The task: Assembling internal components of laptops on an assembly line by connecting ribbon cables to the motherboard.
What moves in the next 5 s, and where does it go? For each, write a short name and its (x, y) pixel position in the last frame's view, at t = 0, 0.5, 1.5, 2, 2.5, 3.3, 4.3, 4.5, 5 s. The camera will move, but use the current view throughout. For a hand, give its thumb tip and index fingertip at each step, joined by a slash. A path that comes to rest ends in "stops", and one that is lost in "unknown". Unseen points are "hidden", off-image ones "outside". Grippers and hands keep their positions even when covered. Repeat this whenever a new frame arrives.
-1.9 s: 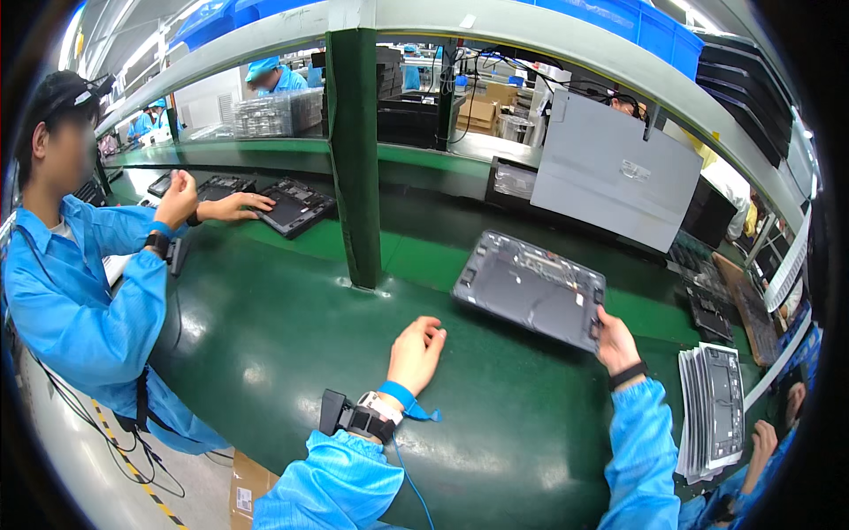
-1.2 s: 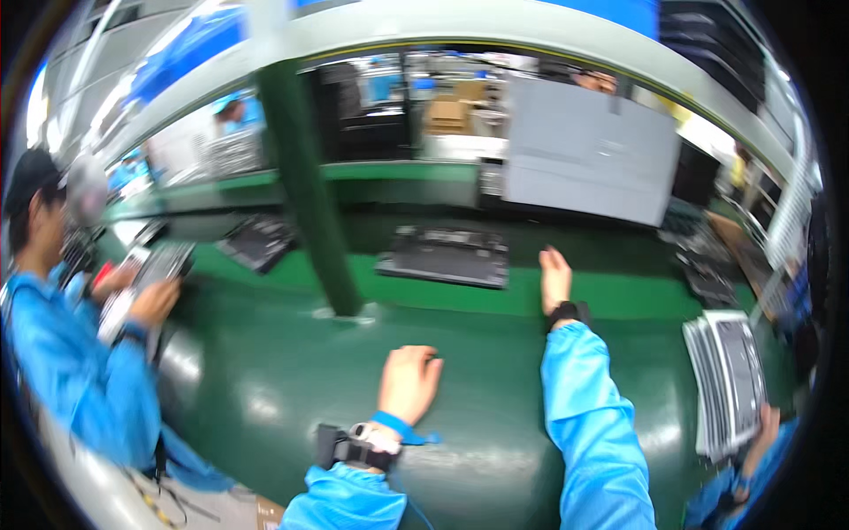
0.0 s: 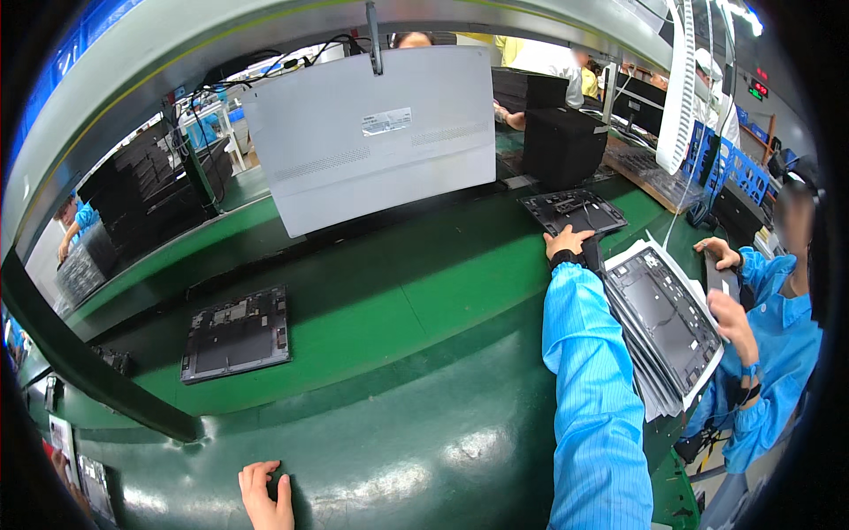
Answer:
gray laptop chassis: (573, 213) (575, 217) (512, 357) outside outside outside stops
laptop motherboard: (570, 204) (568, 208) (491, 326) outside outside outside outside stops
thin wire with connector: hidden hidden hidden hidden (480, 525) outside (403, 498) (401, 491) (391, 495)
left hand: (281, 478)/(275, 465) (283, 474)/(275, 461) (325, 476)/(323, 450) (325, 505)/(354, 490) (280, 526)/(281, 522) (371, 519)/(352, 494) (352, 505)/(341, 484) (357, 505)/(346, 486) (359, 510)/(346, 492)
right hand: (541, 238)/(569, 227) (558, 239)/(565, 236) (458, 363)/(458, 331) outside (499, 521)/(477, 517) outside (409, 500)/(399, 491) (408, 495)/(398, 484) (396, 498)/(390, 492)

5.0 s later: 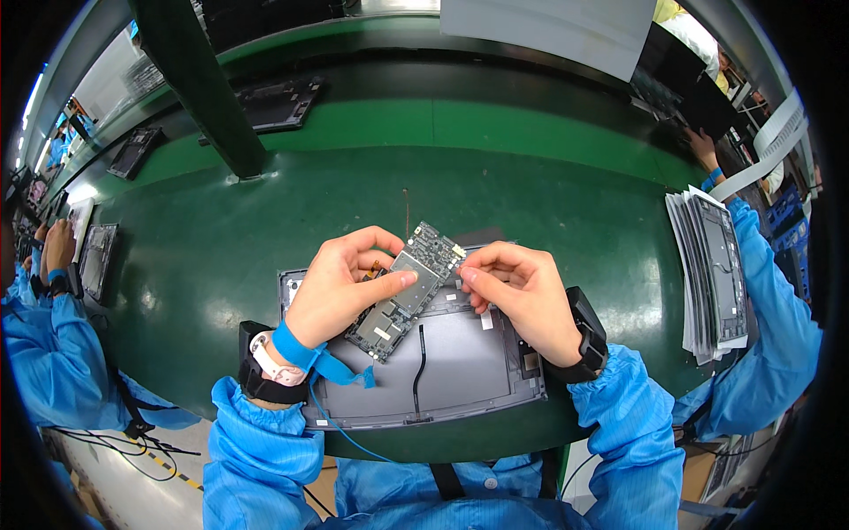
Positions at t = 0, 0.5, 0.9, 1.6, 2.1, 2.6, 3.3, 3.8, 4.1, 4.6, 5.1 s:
laptop motherboard: (406, 291) (412, 301) (409, 300) (418, 306) (419, 318) (420, 322) (420, 327) (418, 318) (417, 318) (414, 313) (401, 306)
thin wire with connector: (459, 272) (466, 274) (460, 295) (438, 312) (471, 291) (469, 293) (467, 293) (466, 293) (464, 295) (460, 291) (479, 324)
left hand: (413, 279)/(405, 258) (418, 292)/(406, 267) (415, 283)/(406, 231) (432, 320)/(429, 308) (430, 318)/(427, 295) unknown
right hand: (464, 276)/(458, 270) (470, 278)/(465, 274) (470, 304)/(471, 289) (451, 321)/(451, 308) (478, 296)/(483, 284) (477, 297)/(482, 287) (478, 298)/(479, 289) (473, 297)/(474, 288) (470, 297)/(470, 290) (471, 293)/(471, 279) (531, 314)/(532, 300)

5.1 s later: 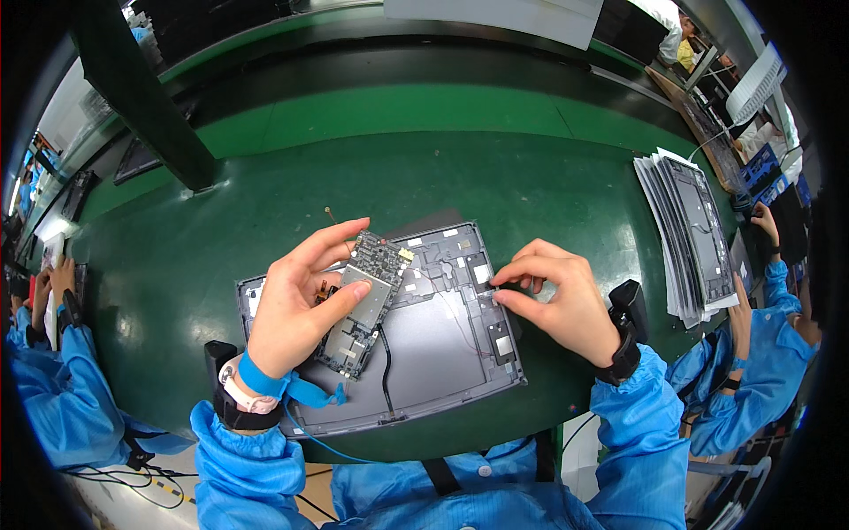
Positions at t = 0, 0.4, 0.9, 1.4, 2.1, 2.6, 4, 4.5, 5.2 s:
laptop motherboard: (362, 303) (369, 308) (364, 326) (367, 326) (367, 326) (369, 321) (374, 330) stops
thin wire with connector: (491, 288) (421, 280) (408, 291) (411, 299) (409, 300) (417, 296) (415, 306) stops
left hand: (365, 290)/(365, 227) (368, 292)/(368, 228) (378, 296)/(360, 252) (382, 295)/(358, 259) (362, 287)/(345, 252) (370, 288)/(349, 250) (381, 306)/(365, 259) stops
right hand: (501, 296)/(501, 281) (433, 291)/(432, 274) (415, 296)/(409, 290) (428, 296)/(416, 297) (430, 297)/(417, 298) (433, 298)/(425, 298) (429, 310)/(424, 309) (426, 309)/(423, 311) (431, 314)/(429, 314)

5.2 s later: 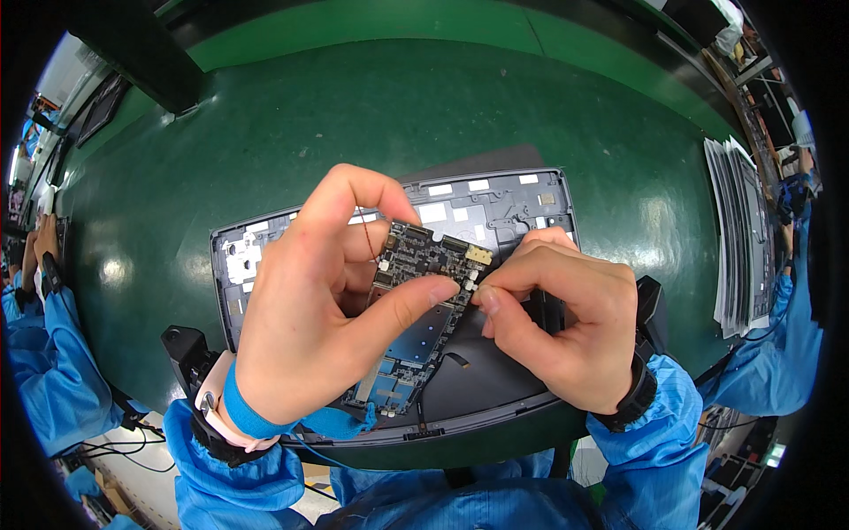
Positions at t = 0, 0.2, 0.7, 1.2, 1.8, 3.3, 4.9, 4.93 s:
laptop motherboard: (417, 319) (416, 319) (410, 322) (409, 324) (385, 310) (427, 316) hidden hidden
thin wire with connector: (475, 290) (475, 290) (470, 292) (469, 291) (495, 270) (500, 258) (518, 269) (517, 268)
left hand: (430, 285)/(403, 213) (434, 289)/(406, 214) (429, 298)/(418, 242) (433, 299)/(424, 246) (402, 261)/(403, 215) (444, 276)/(443, 229) unknown
right hand: (494, 296)/(492, 297) (494, 294)/(491, 295) (486, 293)/(483, 291) (482, 298)/(480, 292) (573, 297)/(591, 274) (508, 266)/(512, 257) (521, 279)/(520, 268) (520, 277)/(521, 266)

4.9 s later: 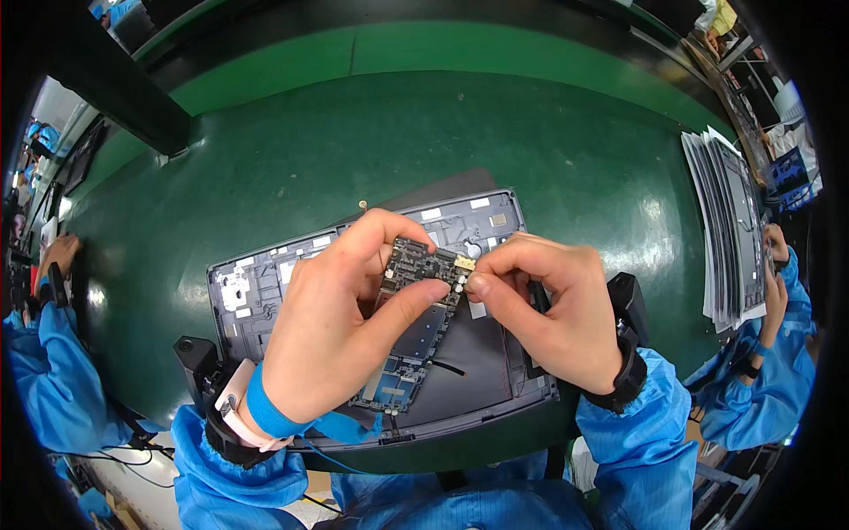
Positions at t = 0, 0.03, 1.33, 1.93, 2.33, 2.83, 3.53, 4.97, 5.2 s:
laptop motherboard: hidden hidden (377, 259) (379, 260) (381, 259) (351, 267) (343, 278) (385, 268) (385, 268)
thin wire with connector: (468, 281) (468, 280) (454, 265) (463, 262) (476, 245) hidden hidden hidden hidden
right hand: (475, 290)/(474, 279) (474, 288)/(475, 278) (471, 270)/(471, 263) (477, 278)/(483, 273) (485, 268)/(487, 257) (482, 202)/(455, 187) (333, 266)/(301, 264) (600, 276)/(587, 225) (595, 308)/(565, 289)

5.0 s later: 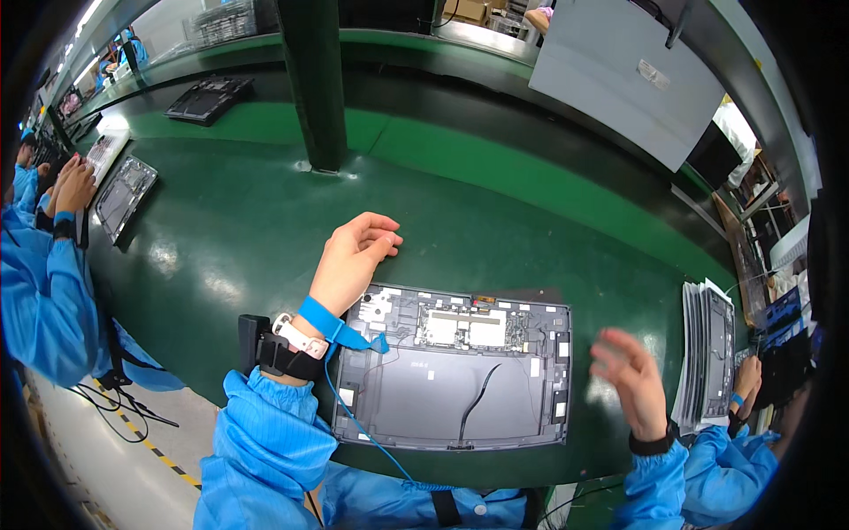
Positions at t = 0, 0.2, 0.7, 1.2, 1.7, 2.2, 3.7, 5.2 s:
gray laptop chassis: (454, 368) (452, 366) (476, 348) (494, 143) (450, 109) stops
laptop motherboard: (470, 329) (470, 329) (483, 303) (507, 120) (462, 88) stops
left hand: (387, 236)/(393, 229) (385, 234)/(391, 227) (386, 231)/(390, 223) (395, 251)/(380, 219) (408, 252)/(385, 194) (411, 235)/(383, 185) (419, 266)/(388, 232) (457, 175)/(442, 169)
right hand: (603, 364)/(600, 332) (594, 387)/(575, 374) (579, 348)/(564, 335) (557, 174)/(544, 170) (539, 146)/(559, 145) (526, 175)/(560, 144) (528, 216)/(544, 197) (490, 237)/(493, 211)

